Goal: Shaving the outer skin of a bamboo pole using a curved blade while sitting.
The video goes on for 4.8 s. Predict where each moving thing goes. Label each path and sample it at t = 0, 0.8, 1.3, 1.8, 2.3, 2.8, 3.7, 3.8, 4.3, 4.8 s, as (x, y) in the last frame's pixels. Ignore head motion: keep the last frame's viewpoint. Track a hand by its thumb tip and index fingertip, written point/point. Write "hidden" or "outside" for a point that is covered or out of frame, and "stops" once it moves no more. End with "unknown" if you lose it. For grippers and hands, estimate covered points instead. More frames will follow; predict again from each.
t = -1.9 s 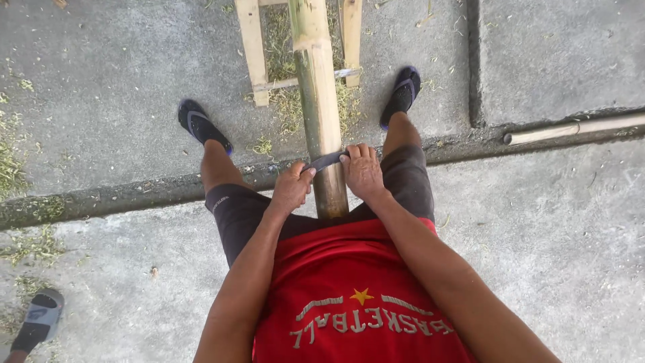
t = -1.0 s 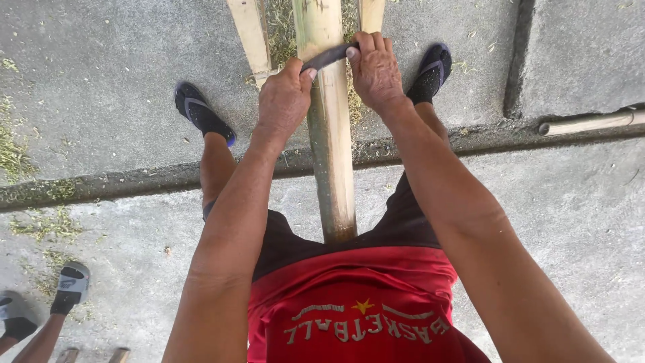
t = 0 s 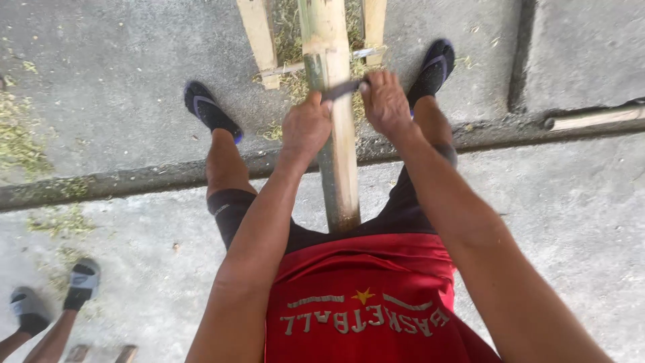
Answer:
curved dark metal blade: (343, 89) (329, 72) (327, 67) (320, 73) (321, 88) (323, 73) (332, 78) (328, 72) (332, 81) (331, 85)
left hand: (327, 105)/(321, 105) (314, 81)/(303, 81) (311, 77)/(304, 83) (304, 83)/(293, 90) (300, 101)/(296, 105) (301, 86)/(293, 88) (316, 86)/(307, 89) (312, 80)/(305, 86) (312, 90)/(307, 95) (314, 99)/(307, 106)
right hand: (362, 84)/(366, 82) (352, 63)/(356, 61) (353, 59)/(355, 54) (345, 68)/(352, 55) (344, 67)/(350, 50) (350, 65)/(359, 42) (360, 68)/(364, 50) (358, 70)/(363, 51) (357, 70)/(360, 56) (359, 69)/(361, 46)

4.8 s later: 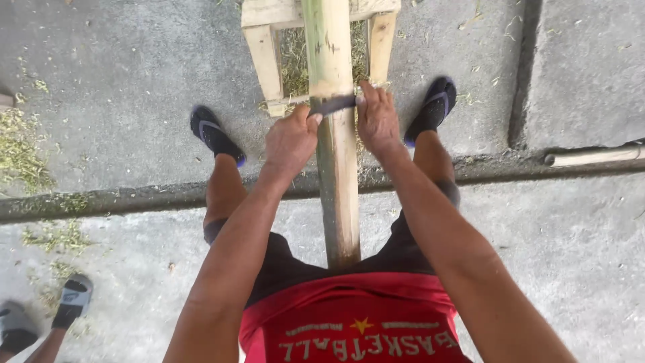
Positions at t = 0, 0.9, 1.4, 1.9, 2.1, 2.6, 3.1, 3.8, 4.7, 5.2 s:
curved dark metal blade: (335, 104) (339, 110) (338, 136) (341, 156) (341, 164) (342, 203) (333, 149) (338, 175) (334, 184) (328, 159)
left hand: (318, 117)/(310, 123) (324, 123)/(316, 128) (327, 148)/(317, 151) (328, 170)/(318, 173) (328, 178)/(319, 180) (326, 217)/(317, 218) (317, 159)/(308, 166) (323, 186)/(316, 194) (318, 193)/(309, 194) (315, 172)/(306, 179)
right hand: (363, 89)/(366, 66) (360, 103)/(362, 91) (362, 126)/(364, 115) (363, 148)/(366, 139) (363, 158)/(366, 148) (363, 195)/(365, 192) (359, 142)/(362, 137) (361, 167)/(364, 160) (355, 177)/(363, 160) (351, 149)/(360, 137)

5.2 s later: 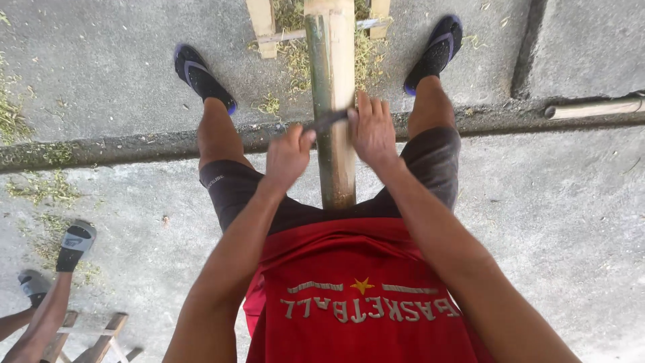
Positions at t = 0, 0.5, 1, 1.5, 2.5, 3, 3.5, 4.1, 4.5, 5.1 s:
curved dark metal blade: (326, 120) (328, 107) (327, 107) (328, 106) (335, 146) (332, 140) (331, 135) (331, 114) (332, 133) (338, 143)
left hand: (312, 134)/(303, 141) (311, 120)/(301, 128) (313, 121)/(302, 126) (314, 118)/(304, 123) (320, 158)/(312, 158) (320, 153)/(309, 153) (316, 147)/(306, 148) (314, 135)/(306, 135) (314, 149)/(305, 150) (317, 156)/(309, 150)
right hand: (351, 109)/(360, 96) (351, 94)/(361, 79) (351, 98)/(357, 86) (350, 103)/(360, 87) (355, 141)/(361, 131) (354, 135)/(357, 127) (351, 128)/(356, 129) (354, 112)/(361, 108) (357, 129)/(361, 126) (359, 140)/(363, 131)

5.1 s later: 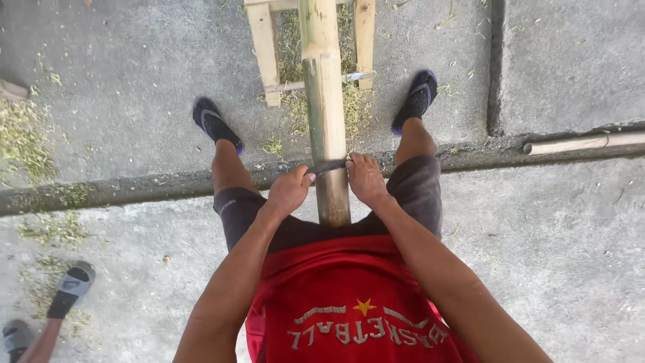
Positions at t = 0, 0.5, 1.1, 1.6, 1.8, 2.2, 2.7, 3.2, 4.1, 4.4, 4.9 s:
curved dark metal blade: (331, 165) (324, 72) (322, 83) (325, 115) (328, 137) (326, 89) (327, 103) (327, 106) (324, 105) (319, 94) (321, 93)
left hand: (312, 176)/(304, 172) (308, 80)/(301, 84) (309, 96)/(301, 99) (313, 127)/(305, 132) (313, 150)/(305, 150) (310, 99)/(303, 105) (314, 114)/(306, 115) (315, 119)/(307, 119) (310, 121)/(302, 122) (304, 107)/(300, 114) (306, 106)/(298, 107)
right hand: (349, 163)/(353, 156) (345, 65)/(346, 69) (342, 75)/(344, 67) (346, 108)/(346, 104) (348, 130)/(349, 124) (349, 81)/(350, 76) (348, 93)/(349, 91) (348, 93)/(347, 90) (348, 94)/(350, 89) (342, 83)/(345, 77) (344, 87)/(347, 79)

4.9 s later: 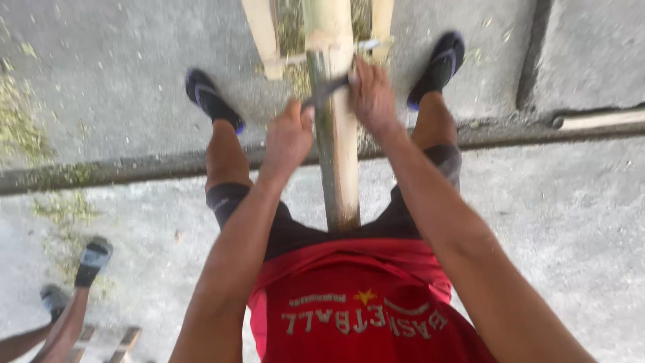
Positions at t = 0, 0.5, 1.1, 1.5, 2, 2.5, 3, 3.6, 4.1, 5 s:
curved dark metal blade: (328, 90) (328, 80) (333, 109) (339, 142) (331, 110) (341, 141) (337, 86) (342, 127) (339, 135) (334, 96)
left hand: (310, 109)/(301, 109) (313, 97)/(305, 97) (317, 125)/(307, 126) (322, 154)/(312, 154) (314, 124)/(305, 123) (324, 156)/(315, 157) (320, 107)/(312, 104) (325, 142)/(316, 137) (321, 151)/(313, 149) (320, 114)/(309, 111)
right hand: (355, 80)/(359, 68) (355, 66)/(359, 53) (358, 98)/(360, 87) (363, 134)/(367, 120) (356, 99)/(361, 89) (367, 134)/(371, 124) (365, 72)/(369, 63) (367, 128)/(371, 120) (363, 131)/(368, 122) (359, 87)/(362, 75)

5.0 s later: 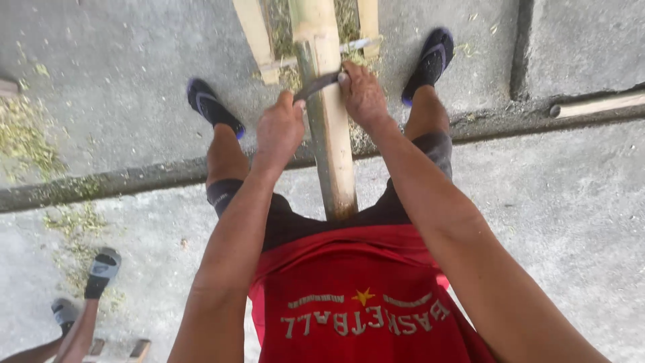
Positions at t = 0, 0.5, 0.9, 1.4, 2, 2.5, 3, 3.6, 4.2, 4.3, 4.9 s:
curved dark metal blade: (317, 85) (326, 155) (312, 87) (305, 88) (322, 145) (323, 128) (322, 136) (334, 176) (314, 46) (314, 60) (336, 169)
left hand: (302, 103)/(292, 100) (310, 170)/(300, 171) (293, 106)/(284, 106) (285, 109)/(280, 113) (301, 158)/(292, 157) (304, 144)/(297, 143) (304, 150)/(296, 151) (314, 189)/(306, 187) (290, 65)/(286, 67) (293, 78)/(288, 82) (317, 183)/(311, 187)
right hand: (343, 74)/(346, 62) (349, 147)/(354, 135) (339, 77)/(346, 65) (331, 76)/(340, 69) (346, 137)/(353, 128) (349, 126)/(353, 119) (349, 137)/(352, 140) (358, 172)/(364, 166) (345, 39)/(354, 42) (346, 52)/(357, 57) (361, 165)/(369, 164)

